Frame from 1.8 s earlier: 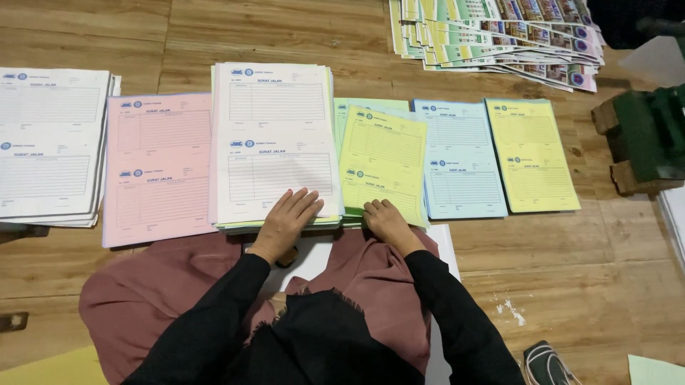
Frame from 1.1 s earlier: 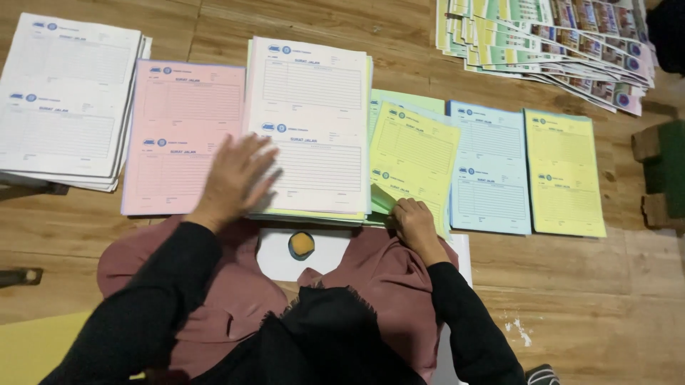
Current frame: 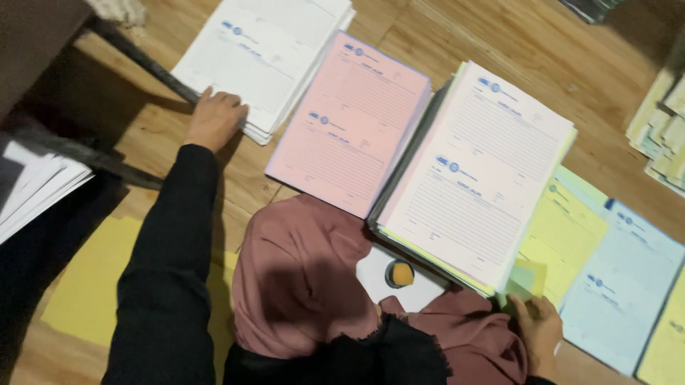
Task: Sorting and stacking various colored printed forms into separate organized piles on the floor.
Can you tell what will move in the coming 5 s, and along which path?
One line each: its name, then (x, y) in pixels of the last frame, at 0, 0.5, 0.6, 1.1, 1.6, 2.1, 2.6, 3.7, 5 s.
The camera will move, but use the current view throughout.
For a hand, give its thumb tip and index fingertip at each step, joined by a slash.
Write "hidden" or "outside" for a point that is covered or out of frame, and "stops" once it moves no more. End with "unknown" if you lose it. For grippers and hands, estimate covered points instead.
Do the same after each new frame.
bunch of yellow, blue and green forms: (557, 244) (554, 245) (557, 247) (558, 246) (554, 247) (548, 241) (556, 242) (488, 186) (538, 190)
white printed form: (262, 51) (259, 34) (264, 36) (254, 46) (286, 76) (339, 140) (342, 139) (330, 142) (480, 171)
pink printed form: (348, 123) (348, 123) (348, 123) (348, 123) (348, 123) (348, 123) (393, 88) (362, 153) (431, 99)
left hand: (237, 116)/(238, 114) (229, 111)/(231, 108) (226, 104)/(227, 106) (210, 101)/(198, 101) (292, 94)/(304, 86) (322, 214)/(327, 198) (326, 202)/(324, 189) (327, 157)/(335, 146) (431, 97)/(398, 85)
right hand: (511, 299)/(524, 312) (552, 296)/(549, 311) (558, 300)/(554, 311) (555, 301)/(552, 306) (554, 300)/(551, 307) (541, 290)/(540, 291) (551, 290)/(546, 294) (435, 212)/(428, 202) (561, 186)/(564, 188)

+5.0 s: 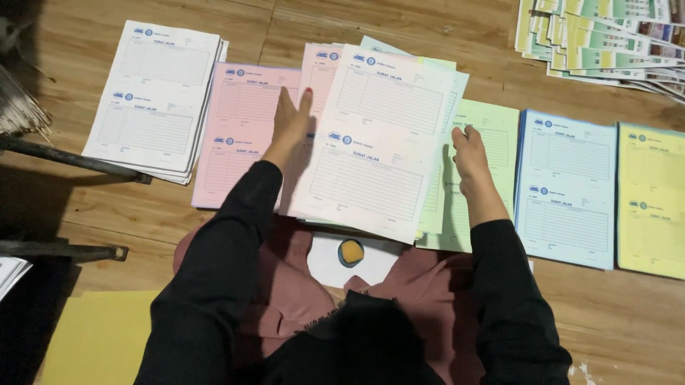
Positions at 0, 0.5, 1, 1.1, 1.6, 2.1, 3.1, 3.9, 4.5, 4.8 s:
bunch of yellow, blue and green forms: (441, 139) (435, 130) (379, 53) (383, 53) (372, 44) hidden hidden hidden hidden hidden
white printed form: (375, 141) (371, 140) (374, 149) (376, 147) (372, 144) (372, 131) (361, 143) stops
pink printed form: (317, 91) (379, 48) hidden hidden hidden hidden hidden hidden hidden hidden
left hand: (307, 90)/(282, 89) (311, 93)/(296, 101) (317, 124)/(300, 130) (315, 100)/(299, 109) (382, 184)/(360, 105) (382, 243)/(386, 157) (338, 289)/(343, 255) (334, 281)/(340, 265) (362, 284)/(348, 283) (357, 275)/(355, 270)
right hand: (459, 127)/(471, 128) (444, 131)/(461, 132) (429, 162)/(448, 162) (436, 140)/(454, 142) (407, 75)/(428, 57) (388, 49)/(402, 17) (343, 289)/(348, 265) (345, 289)/(353, 282) (504, 261)/(506, 263) (618, 267)/(626, 257)

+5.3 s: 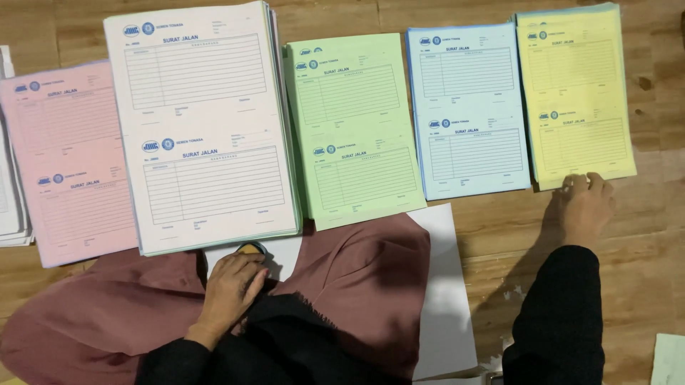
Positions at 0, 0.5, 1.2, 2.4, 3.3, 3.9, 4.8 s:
yellow printed form: (576, 98) (580, 107) (507, 132) (396, 158) (395, 158) (397, 156) (393, 135)
blue printed form: (469, 111) (469, 111) (469, 111) (362, 100) (352, 102) (353, 101) (358, 89)
green printed form: (356, 130) (356, 130) (356, 130) (356, 130) (351, 139) (355, 140) (376, 148)
white printed form: (6, 182) (6, 182) (6, 182) (6, 182) (6, 182) (6, 182) outside
left hand: (266, 273)/(262, 270) (267, 272)/(264, 271) (268, 279)/(265, 280) (267, 291)/(263, 293) (266, 288)/(261, 291) (236, 302)/(225, 300) outside
right hand: (560, 193)/(573, 180) (587, 190)/(593, 190) (449, 186)/(448, 182) (351, 205)/(351, 200) (367, 193)/(378, 191) (370, 191)/(377, 178) (368, 183)/(382, 174)

